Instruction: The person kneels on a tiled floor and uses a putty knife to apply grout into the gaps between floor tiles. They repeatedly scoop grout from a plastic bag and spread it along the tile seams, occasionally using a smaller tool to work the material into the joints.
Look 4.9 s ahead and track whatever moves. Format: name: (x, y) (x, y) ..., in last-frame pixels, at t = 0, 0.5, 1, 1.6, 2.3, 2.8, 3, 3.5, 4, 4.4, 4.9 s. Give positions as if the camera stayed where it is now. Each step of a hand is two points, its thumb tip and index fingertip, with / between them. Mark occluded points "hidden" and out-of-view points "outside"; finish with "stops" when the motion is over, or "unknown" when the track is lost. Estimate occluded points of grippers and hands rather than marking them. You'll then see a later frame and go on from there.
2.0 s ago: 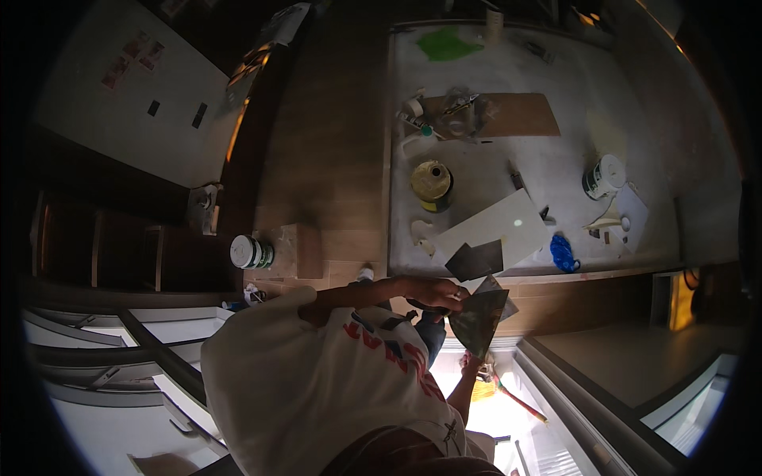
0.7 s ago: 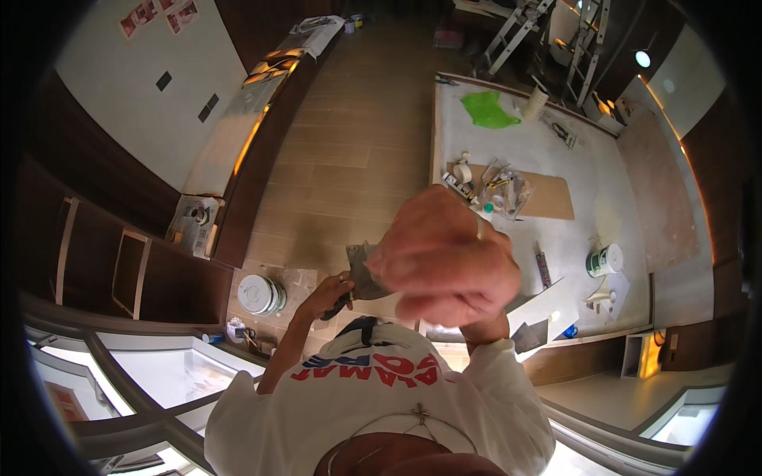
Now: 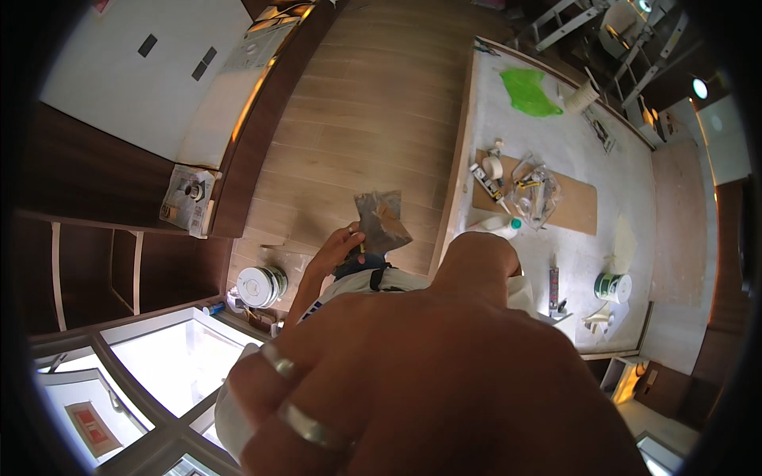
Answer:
wide putty knife with handle: (380, 231) (384, 93) (406, 17) outside outside outside outside outside (463, 9) outside outside
dark flat metal scraper plate: (376, 208) (384, 78) (404, 9) outside outside outside outside outside (461, 10) outside outside
paintbrush with blue and yellow handle: hidden hidden hidden hidden (515, 23) (515, 23) (515, 23) (515, 23) (516, 33) (500, 14) outside
left hand: (370, 233)/(377, 235) (371, 94)/(378, 100) (398, 16)/(403, 21) outside outside outside outside outside (461, 6)/(461, 10) outside outside

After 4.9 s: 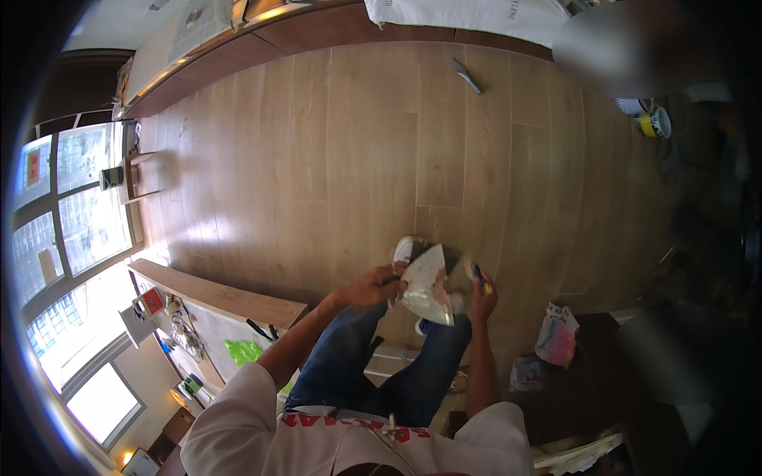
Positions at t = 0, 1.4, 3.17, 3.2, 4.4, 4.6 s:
wide putty knife with handle: (424, 286) (332, 100) (335, 91) stops
dark flat metal scraper plate: (433, 253) (335, 85) (336, 76) stops
paintbrush with blue and yellow handle: (479, 276) (412, 46) (410, 73) (411, 73) (414, 49) (433, 80)
left hand: (403, 285)/(413, 279) (321, 101)/(327, 100) (325, 91)/(332, 92) stops
right hand: (477, 279)/(481, 273) (419, 53)/(418, 49) (420, 81)/(422, 78) (419, 83)/(420, 80) (426, 47)/(427, 48) (443, 74)/(449, 78)

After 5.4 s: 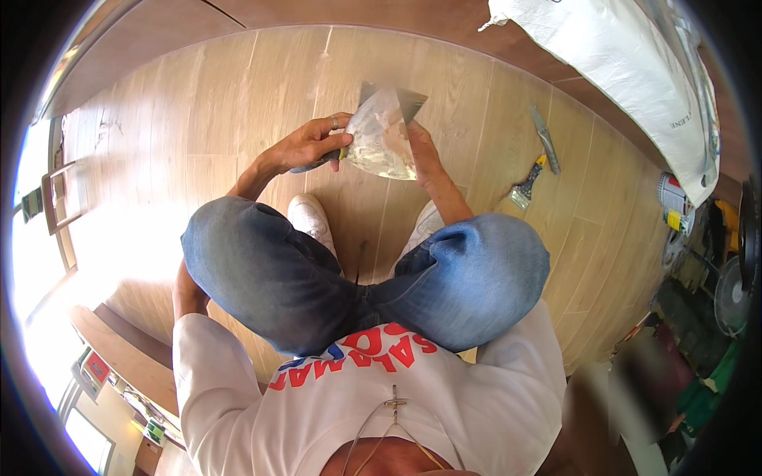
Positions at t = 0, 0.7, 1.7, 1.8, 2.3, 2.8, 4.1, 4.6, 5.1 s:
dark flat metal scraper plate: (395, 105) (426, 127) (482, 105) (507, 87) (505, 67) (497, 76) (440, 115) (431, 155) (501, 72)
left hand: (353, 135)/(365, 128) (341, 130)/(344, 125) (341, 136)/(347, 131) (347, 136)/(353, 132) (342, 139)/(347, 138) (343, 140)/(348, 136) (354, 124)/(357, 130) (347, 127)/(355, 123) (344, 128)/(350, 130)
right hand: (402, 120)/(391, 115) (448, 140)/(429, 133) (483, 108)/(471, 101) (510, 91)/(502, 82) (507, 77)/(500, 67) (503, 87)/(496, 76) (461, 136)/(435, 128) (455, 147)/(433, 146) (514, 82)/(503, 73)

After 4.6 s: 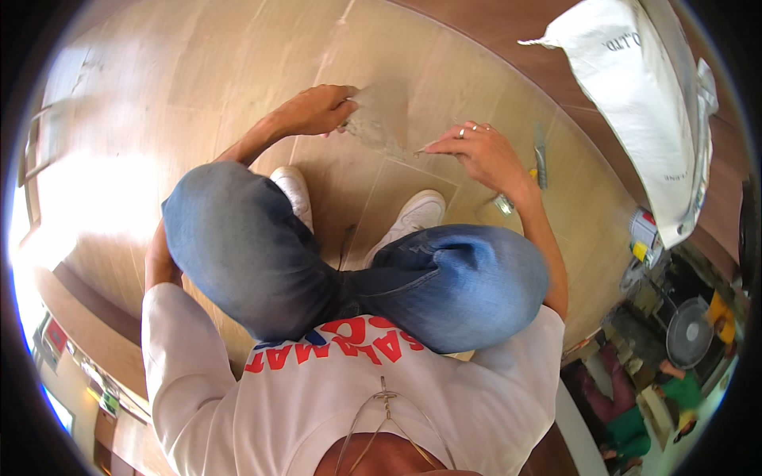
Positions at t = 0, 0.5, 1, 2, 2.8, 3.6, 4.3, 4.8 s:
dark flat metal scraper plate: (436, 150) (515, 81) (515, 84) (522, 76) (518, 94) (509, 88) (437, 122) (439, 114)
right hand: (462, 147)/(440, 141) (525, 93)/(517, 82) (523, 98)/(515, 85) (522, 89)/(517, 75) (514, 109)/(511, 90) (516, 100)/(508, 87) (440, 149)/(426, 133) (454, 139)/(426, 129)

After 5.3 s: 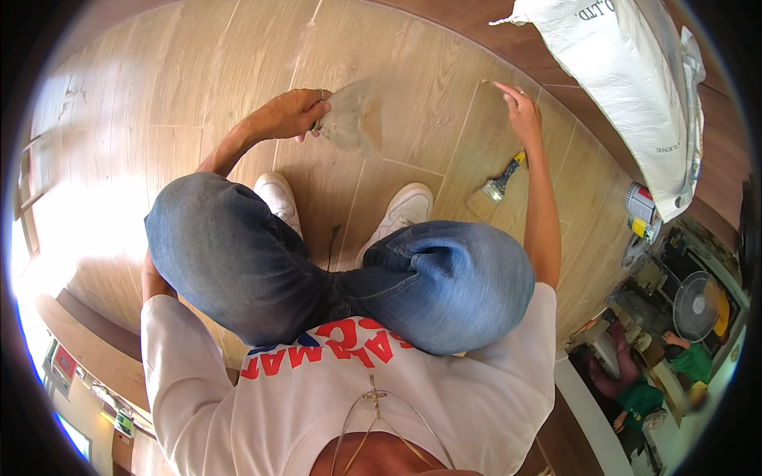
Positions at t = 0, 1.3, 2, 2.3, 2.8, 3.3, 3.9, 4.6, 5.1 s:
dark flat metal scraper plate: (493, 84) (417, 103) (498, 59) (480, 84) (410, 108) (489, 83) (485, 68) (499, 65) (487, 89)
right hand: (504, 96)/(492, 85) (434, 129)/(426, 110) (501, 72)/(495, 57) (491, 98)/(480, 83) (423, 131)/(400, 122) (488, 90)/(478, 77) (492, 79)/(485, 65) (501, 77)/(492, 64) (492, 97)/(483, 84)

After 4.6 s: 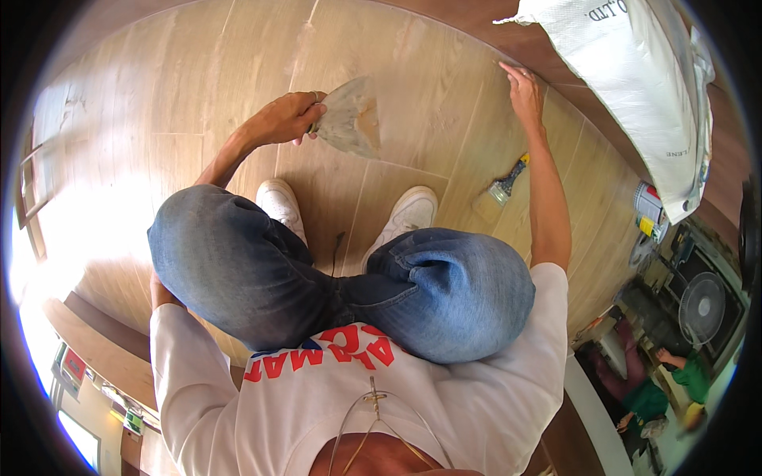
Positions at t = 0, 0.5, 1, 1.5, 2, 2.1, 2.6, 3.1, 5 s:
wide putty knife with handle: (346, 117) (348, 114) (344, 103) (354, 87) (428, 94) (464, 96) (560, 443) (436, 462) hidden
dark flat metal scraper plate: (508, 65) (496, 90) (404, 116) (417, 140) (463, 121) (504, 146) outside outside hidden
left hand: (324, 105)/(330, 106) (324, 103)/(330, 108) (324, 99)/(332, 101) (314, 84)/(330, 80) (411, 77)/(410, 81) (445, 98)/(441, 96) outside/(530, 449) outside/(406, 463) (445, 451)/(446, 448)
right hand: (510, 77)/(501, 64) (501, 99)/(491, 85) (415, 147)/(400, 131) (413, 126)/(402, 114) (484, 125)/(467, 117) (510, 172)/(497, 156) outside/(447, 467) outside (393, 415)/(400, 412)

